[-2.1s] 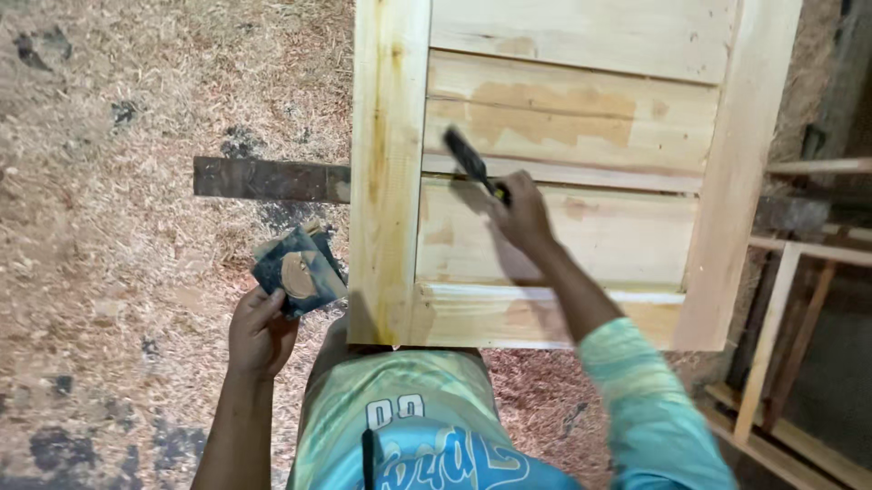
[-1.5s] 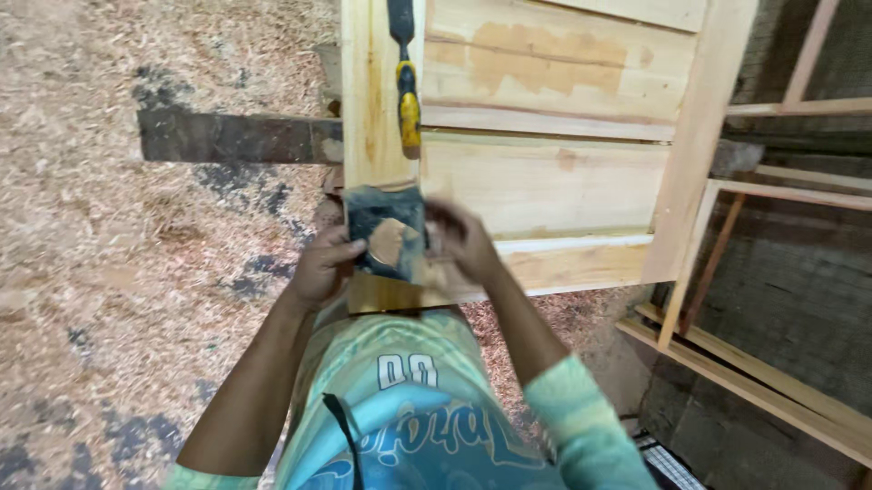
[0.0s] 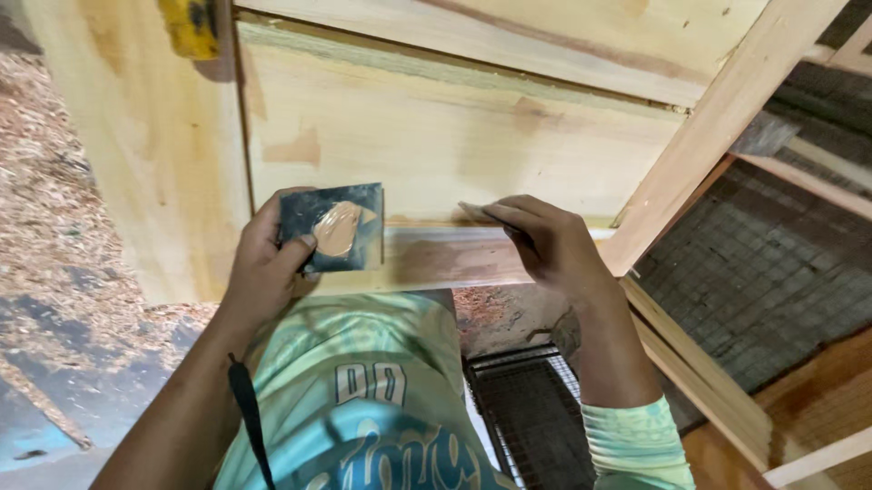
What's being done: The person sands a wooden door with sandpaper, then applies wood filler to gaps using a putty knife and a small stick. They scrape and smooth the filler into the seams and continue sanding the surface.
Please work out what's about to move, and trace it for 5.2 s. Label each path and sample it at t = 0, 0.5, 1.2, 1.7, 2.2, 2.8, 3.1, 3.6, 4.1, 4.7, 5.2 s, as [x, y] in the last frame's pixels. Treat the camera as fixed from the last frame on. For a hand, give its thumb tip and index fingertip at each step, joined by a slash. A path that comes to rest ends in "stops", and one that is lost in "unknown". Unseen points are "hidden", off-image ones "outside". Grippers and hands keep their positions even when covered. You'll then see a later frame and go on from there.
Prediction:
metal plate with wood filler: [332, 229] [350, 226] [321, 241] [320, 245] [321, 238] [363, 235] [402, 234] [512, 233] [442, 173] [442, 209] [493, 217]
flat metal putty scraper: [488, 218] [474, 231] [441, 234] [411, 239] [440, 225] [489, 233] [524, 242] [549, 268] [552, 232] [556, 230] [554, 237]
left hand: [311, 236]/[319, 198] [330, 245]/[328, 202] [304, 257]/[302, 213] [302, 258]/[301, 217] [303, 255]/[301, 214] [345, 249]/[348, 212] [385, 239]/[394, 205] [487, 220]/[500, 214] [414, 180]/[420, 148] [406, 207]/[419, 178] [467, 207]/[481, 192]
right hand: [505, 230]/[487, 205] [485, 242]/[466, 213] [467, 239]/[444, 222] [430, 249]/[411, 224] [444, 225]/[433, 202] [492, 234]/[486, 215] [518, 239]/[503, 231] [559, 287]/[530, 254] [556, 233]/[542, 223] [559, 224]/[536, 217] [562, 239]/[545, 234]

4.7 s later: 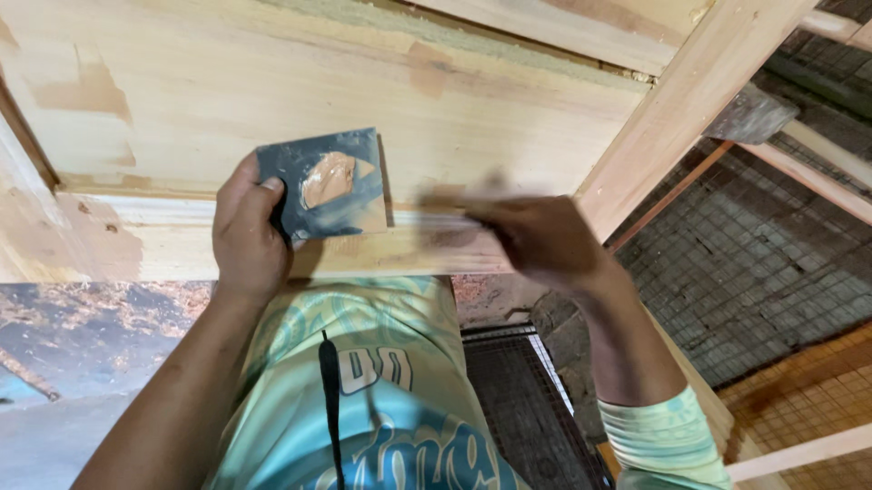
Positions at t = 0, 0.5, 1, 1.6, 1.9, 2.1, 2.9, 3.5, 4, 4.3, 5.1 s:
metal plate with wood filler: [324, 185] [387, 200] [470, 211] [275, 116] [255, 181] [269, 190] [382, 207] [436, 211] [505, 227] [467, 192] [415, 196]
flat metal putty scraper: [477, 218] [478, 225] [520, 252] [431, 220] [404, 221] [419, 220] [535, 185] [568, 233] [536, 282] [551, 266] [536, 227]
left hand: [271, 181]/[294, 145] [351, 186]/[374, 168] [439, 191]/[453, 185] [204, 113]/[232, 87] [195, 184]/[217, 148] [213, 185]/[237, 153] [337, 202]/[361, 176] [407, 195]/[425, 184] [492, 207]/[500, 210] [442, 170]/[455, 170] [377, 176]/[402, 169]
right hand: [481, 211]/[456, 200] [486, 228]/[468, 221] [519, 249]/[503, 225] [445, 227]/[425, 207] [419, 229]/[402, 208] [443, 232]/[417, 207] [538, 191]/[529, 181] [557, 234]/[539, 222] [534, 313]/[525, 291] [536, 281]/[534, 261] [555, 242]/[541, 213]

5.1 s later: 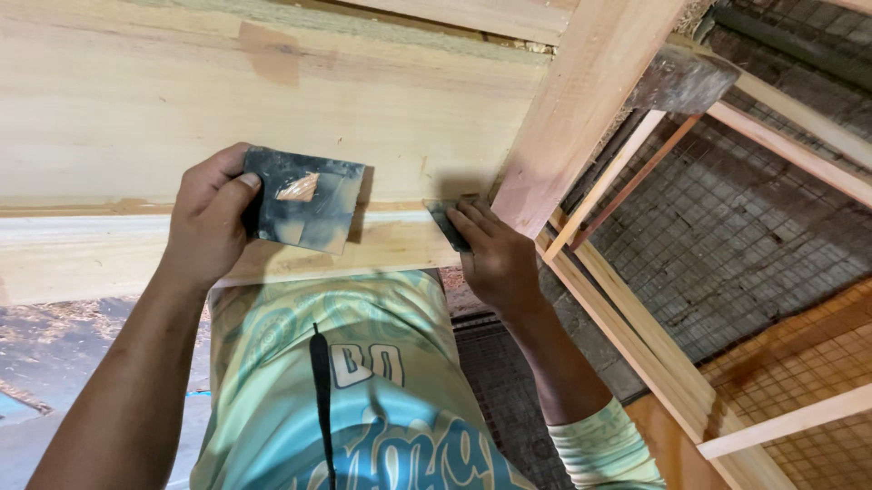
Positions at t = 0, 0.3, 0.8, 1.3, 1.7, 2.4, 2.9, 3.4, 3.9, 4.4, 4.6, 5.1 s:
metal plate with wood filler: [304, 199] [295, 204] [302, 200] [298, 204] [293, 209] [315, 213] [304, 215] [319, 214] [462, 246] [325, 310] [302, 291] [314, 285]
flat metal putty scraper: [451, 222] [454, 243] [453, 226] [462, 227] [421, 233] [459, 236] [464, 254] [487, 258] [543, 280] [245, 172] outside [55, 232]
left hand: [254, 181]/[284, 171] [244, 183]/[275, 171] [253, 183]/[283, 172] [248, 185]/[276, 175] [241, 192]/[269, 177] [266, 197]/[294, 187] [259, 196]/[286, 186] [279, 199]/[294, 175] [421, 248]/[423, 218] [310, 344]/[292, 313] [287, 331]/[264, 308] [300, 317]/[281, 302]
right hand: [474, 236]/[454, 207] [460, 247]/[444, 229] [459, 236]/[455, 205] [465, 221]/[458, 208] [417, 236]/[414, 211] [458, 243]/[454, 222] [468, 252]/[466, 236] [483, 266]/[484, 243] [546, 278]/[544, 246] [258, 181]/[236, 170] outside [61, 209]/[44, 228]

